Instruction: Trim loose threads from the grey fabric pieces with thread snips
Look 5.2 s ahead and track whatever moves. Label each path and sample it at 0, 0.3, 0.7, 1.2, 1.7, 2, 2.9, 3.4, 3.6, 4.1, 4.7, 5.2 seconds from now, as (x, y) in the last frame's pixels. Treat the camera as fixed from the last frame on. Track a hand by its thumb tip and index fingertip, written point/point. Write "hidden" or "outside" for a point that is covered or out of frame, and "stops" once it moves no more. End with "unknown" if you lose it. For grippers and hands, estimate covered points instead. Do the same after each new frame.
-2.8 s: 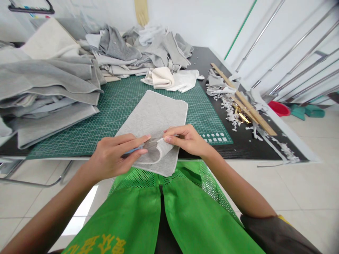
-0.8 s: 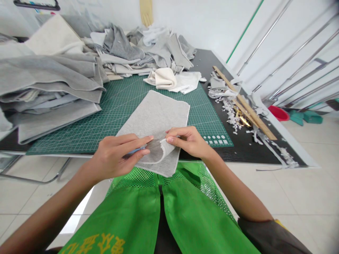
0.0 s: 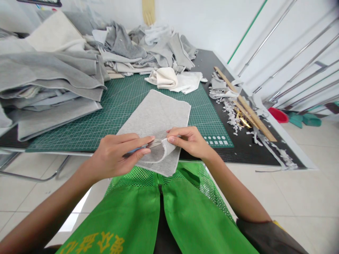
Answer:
light grey hemmed fabric piece: (156, 128) (156, 128) (157, 128) (157, 128) (156, 129) (156, 129) (156, 121) (157, 117) (158, 116) stops
blue-handled thread snips: (145, 146) (145, 147) (145, 147) (144, 145) (146, 148) (146, 148) (153, 152) (154, 140) (155, 140) (154, 148) (152, 148) (154, 137)
left hand: (146, 151)/(154, 140) (147, 151)/(154, 140) (147, 151)/(154, 140) (147, 149)/(153, 139) (148, 152)/(156, 141) (148, 153)/(156, 141) (153, 153)/(159, 143) (153, 141)/(159, 135) (153, 141)/(160, 136) (148, 149)/(156, 144) (146, 150)/(155, 145) (150, 141)/(161, 134)
right hand: (167, 140)/(166, 144) (167, 140)/(166, 144) (167, 141)/(165, 144) (167, 140)/(166, 143) (165, 143)/(164, 145) (163, 150)/(164, 150) (167, 147)/(168, 148) (166, 136)/(165, 141) (167, 132)/(166, 139) (169, 131)/(167, 138) (169, 131)/(167, 138) (169, 132)/(165, 135)

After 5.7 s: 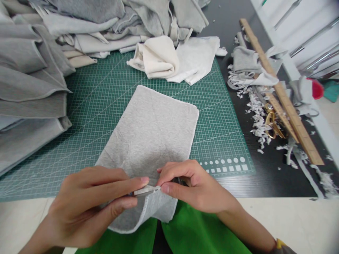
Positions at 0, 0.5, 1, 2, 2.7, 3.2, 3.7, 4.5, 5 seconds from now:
light grey hemmed fabric piece: (147, 153) (147, 163) (151, 151) (153, 182) (149, 183) (149, 182) (149, 186) (151, 190) (150, 192)
blue-handled thread snips: (131, 194) (209, 81) (278, 109) (129, 235) (124, 196) (125, 203) (114, 225) (128, 216) (133, 213)
left hand: (126, 197)/(144, 183) (232, 92)/(229, 90) (270, 108)/(279, 108) (145, 238)/(149, 190) (143, 203)/(139, 204) (139, 214)/(143, 204) (125, 240)/(137, 200) (133, 216)/(146, 208) (135, 211)/(149, 209)
right hand: (159, 189)/(155, 195) (161, 194)/(154, 197) (157, 192)/(147, 189) (159, 210)/(157, 189) (167, 213)/(161, 196) (163, 205)/(160, 193) (162, 206)/(160, 197) (161, 210)/(159, 202) (163, 213)/(160, 206)

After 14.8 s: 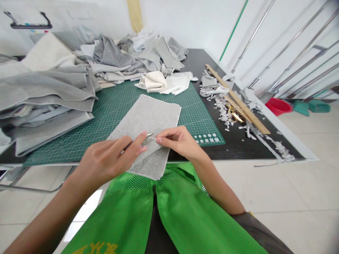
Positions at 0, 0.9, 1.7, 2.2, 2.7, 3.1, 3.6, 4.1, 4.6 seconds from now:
light grey hemmed fabric piece: (146, 132) (147, 132) (148, 132) (147, 132) (145, 139) stops
blue-handled thread snips: (138, 142) (133, 143) (141, 146) (142, 149) (141, 161) (139, 144) (141, 146) (144, 149) (145, 147)
left hand: (141, 150)/(147, 137) (133, 148)/(139, 133) (139, 152)/(148, 141) (140, 154)/(152, 145) (132, 164)/(144, 147) (137, 149)/(145, 137) (137, 152)/(148, 140) (141, 153)/(151, 142) (142, 153)/(152, 140)
right hand: (155, 141)/(154, 142) (154, 143)/(153, 143) (160, 144)/(153, 138) (165, 145)/(161, 146) (152, 139)/(156, 146) (154, 141)/(156, 149) (163, 148)/(158, 151) (160, 145)/(154, 146) (160, 144)/(155, 146)

